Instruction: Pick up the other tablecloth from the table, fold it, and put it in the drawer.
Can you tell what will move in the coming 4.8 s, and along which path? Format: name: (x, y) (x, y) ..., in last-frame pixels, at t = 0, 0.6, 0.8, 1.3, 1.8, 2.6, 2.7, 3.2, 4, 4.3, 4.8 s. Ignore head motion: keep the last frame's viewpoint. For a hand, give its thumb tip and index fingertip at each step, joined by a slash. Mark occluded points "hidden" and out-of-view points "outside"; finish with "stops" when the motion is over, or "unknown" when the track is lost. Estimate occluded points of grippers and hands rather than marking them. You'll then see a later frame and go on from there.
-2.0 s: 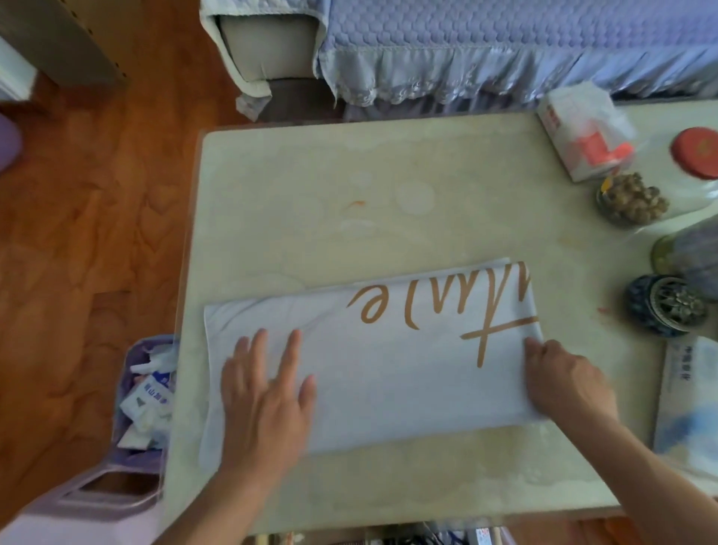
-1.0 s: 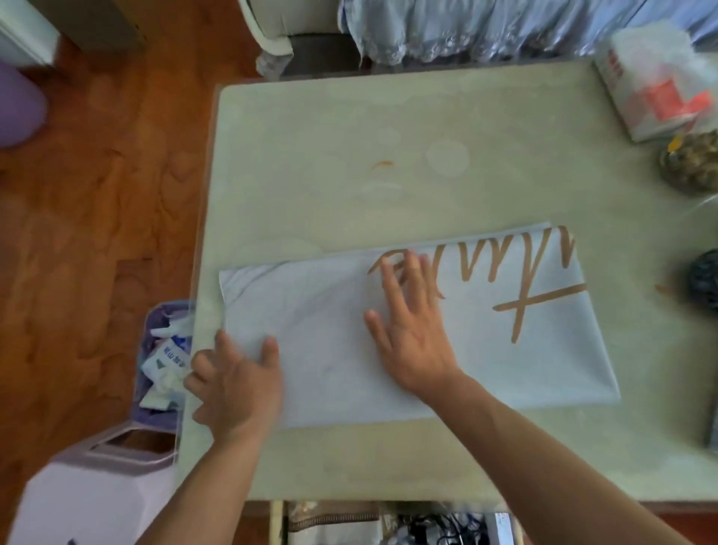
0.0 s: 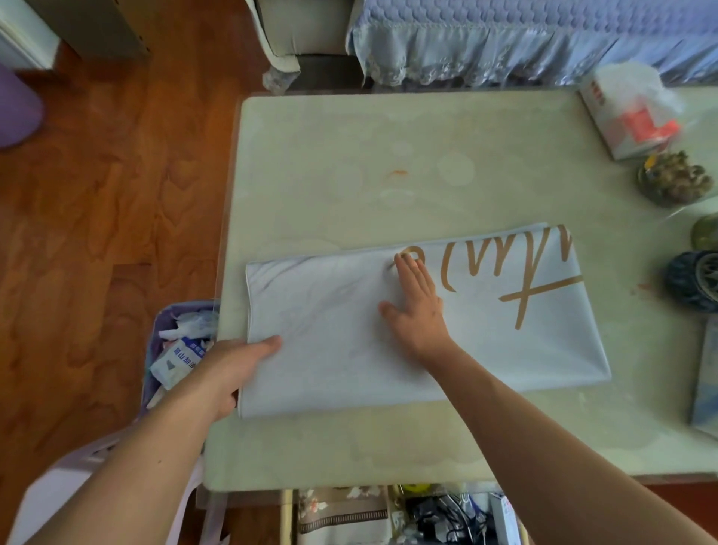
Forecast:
white tablecloth with gold lettering: (417, 324) (425, 318) (450, 315) (549, 298) (520, 319) (492, 293) (498, 303) (496, 320) (491, 324) (484, 322) (485, 318)
left hand: (285, 338)/(281, 345) (300, 303)/(295, 310) (367, 306)/(368, 301) (656, 322)/(621, 320) (500, 409)/(464, 335) (407, 385)/(413, 363) (417, 388)/(401, 338) (413, 398)/(431, 337) (512, 240)/(510, 246) (508, 249)/(502, 248) (504, 349)/(476, 309)
right hand: (384, 303)/(399, 256) (423, 338)/(427, 294) (415, 348)/(409, 311) (607, 238)/(588, 253) (586, 292)/(595, 297) (553, 277)/(543, 249) (567, 298)/(559, 270) (553, 321)/(604, 282) (571, 286)/(576, 280) (558, 276)/(562, 275) (544, 281)/(573, 260)

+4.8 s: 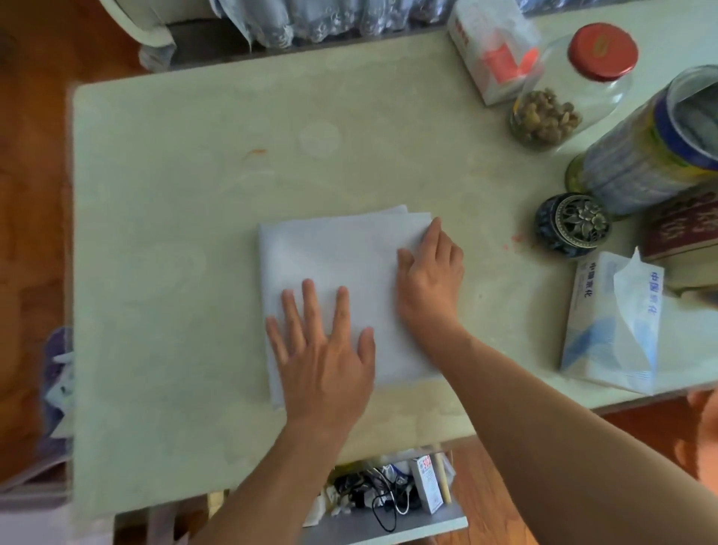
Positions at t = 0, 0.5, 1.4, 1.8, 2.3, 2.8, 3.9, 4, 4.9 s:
white tablecloth with gold lettering: (350, 298) (347, 293) outside outside (274, 516) (277, 525) (280, 522) (283, 520) (270, 516)
left hand: (365, 329)/(339, 290) (349, 333)/(312, 300) outside outside outside/(222, 535) outside/(202, 544) outside outside/(227, 531) outside/(234, 531)
right hand: (408, 250)/(439, 223) (395, 236)/(418, 198) outside outside (311, 504)/(313, 493) (319, 511)/(323, 500) outside/(321, 507) (332, 537)/(324, 500) outside/(302, 528)

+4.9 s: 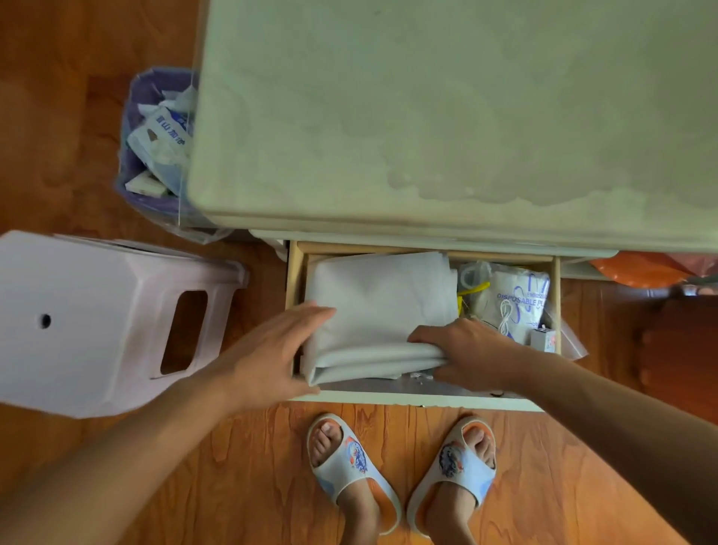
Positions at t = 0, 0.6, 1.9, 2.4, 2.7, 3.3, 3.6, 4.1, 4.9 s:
white tablecloth with gold lettering: (378, 315) (381, 322) (380, 300) (388, 296) (373, 294) (366, 302) (376, 295) (379, 302) (381, 302)
left hand: (324, 387)/(339, 314) (317, 365)/(337, 325) (334, 285)/(316, 269) (372, 288)/(350, 265) (360, 280)/(351, 264) (350, 292)/(350, 303) (349, 298)/(344, 296) (325, 291)/(303, 275) (368, 300)/(356, 266)
right hand: (430, 366)/(408, 341) (468, 372)/(445, 313) (425, 287)/(433, 301) (427, 280)/(452, 279) (357, 322)/(366, 268) (370, 331)/(355, 267) (377, 324)/(368, 260) (378, 329)/(368, 271) (383, 297)/(390, 266)

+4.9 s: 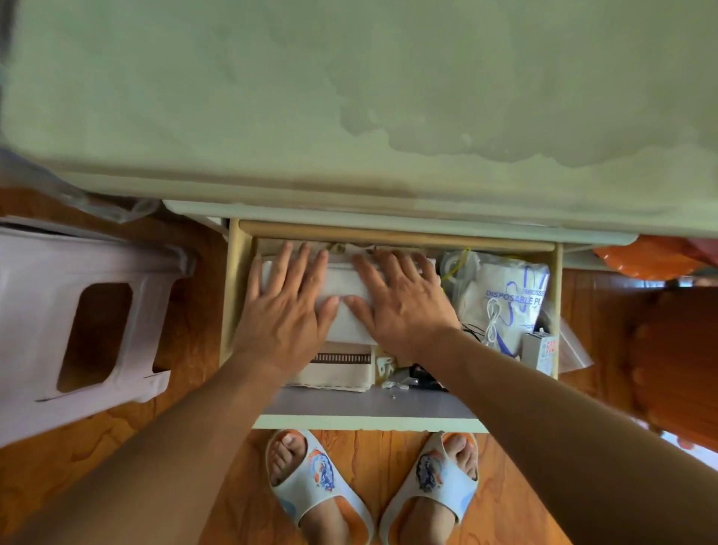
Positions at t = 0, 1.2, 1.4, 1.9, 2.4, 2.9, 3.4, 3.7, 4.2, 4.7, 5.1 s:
white tablecloth with gold lettering: (348, 299) (376, 432) (352, 484) (342, 359) (343, 332) (339, 335) (337, 336) (337, 338) (342, 324) (344, 325) (338, 323)
left hand: (331, 297)/(318, 254) (212, 375)/(232, 334) (241, 420)/(256, 399) (274, 326)/(272, 336) (278, 362)/(242, 309) (261, 412)/(269, 342) (256, 437)/(279, 362) (266, 433)/(280, 362) (278, 411)/(267, 346) (277, 366)/(257, 354) (278, 358)/(241, 345)
right hand: (350, 294)/(361, 254) (586, 310)/(420, 321) (530, 345)/(417, 358) (412, 321)/(402, 310) (386, 314)/(411, 317) (415, 348)/(406, 338) (414, 411)/(399, 360) (407, 390)/(401, 353) (407, 375)/(405, 351) (413, 371)/(410, 343) (404, 358)/(430, 333)

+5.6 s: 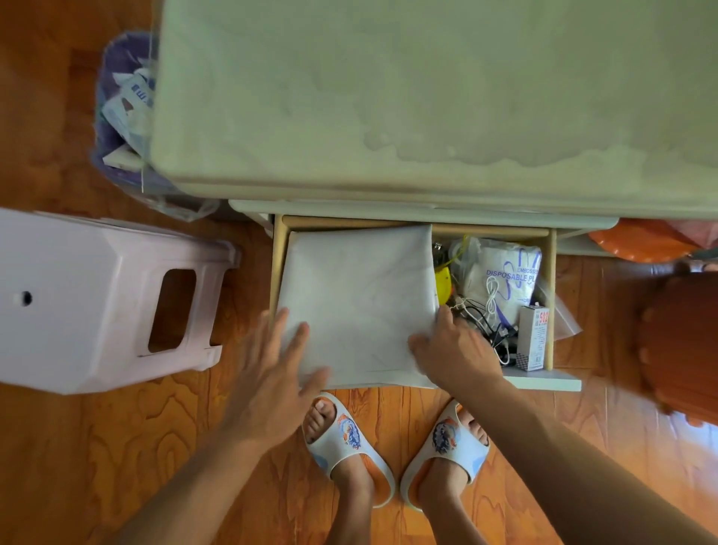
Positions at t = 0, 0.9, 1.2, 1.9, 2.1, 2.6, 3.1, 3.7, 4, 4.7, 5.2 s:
white tablecloth with gold lettering: (357, 306) (364, 294) (354, 287) (364, 273) (364, 294) (376, 285) (388, 295) (381, 304) (393, 314) (386, 309) (376, 307)
left hand: (324, 361)/(303, 315) (316, 322)/(311, 308) (314, 294)/(313, 282) (301, 237)/(290, 239) (291, 283)/(290, 290) (274, 281)/(266, 259) (294, 256)/(289, 260) (277, 263)/(282, 315) (311, 259)/(320, 313) (299, 331)/(269, 288) (313, 282)/(312, 287)
right hand: (418, 337)/(438, 312) (421, 349)/(403, 308) (398, 270)/(415, 294) (423, 263)/(446, 252) (415, 279)/(445, 263) (473, 260)/(458, 255) (445, 290)/(450, 276) (437, 281)/(448, 300) (448, 309)/(445, 337) (453, 303)/(440, 295) (431, 283)/(435, 289)

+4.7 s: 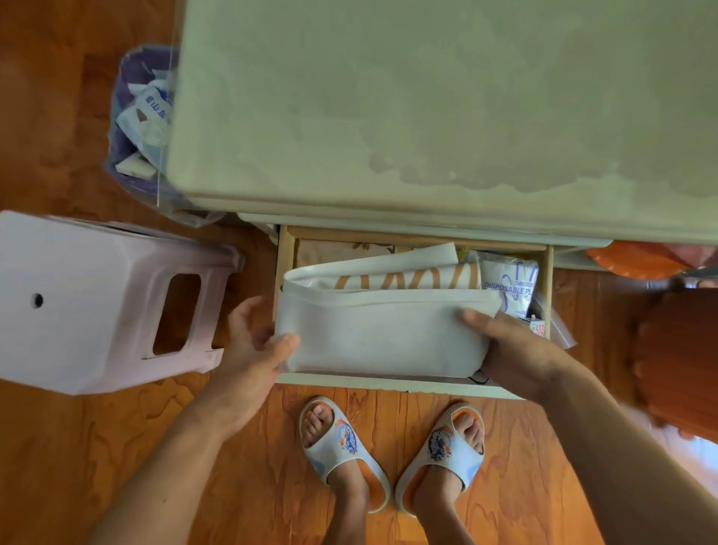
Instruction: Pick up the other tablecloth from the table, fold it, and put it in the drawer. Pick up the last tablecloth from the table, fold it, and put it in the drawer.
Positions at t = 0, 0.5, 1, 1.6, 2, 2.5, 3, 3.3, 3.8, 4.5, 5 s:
white tablecloth with gold lettering: (387, 320) (377, 318) (371, 301) (361, 318) (364, 328) (359, 323) (362, 326) (364, 330) (364, 330) hidden hidden
left hand: (304, 341)/(274, 297) (317, 293)/(316, 296) (351, 290)/(345, 258) (348, 275)/(329, 284) (348, 276)/(334, 290) (346, 299)/(342, 268) (350, 316)/(346, 276) (316, 363)/(312, 305) unknown
right hand: (451, 317)/(438, 308) (431, 296)/(435, 302) (415, 281)/(438, 280) (374, 280)/(396, 271) (369, 289)/(388, 288) (366, 314)/(378, 280) (379, 318)/(375, 277) (411, 368)/(392, 304) unknown

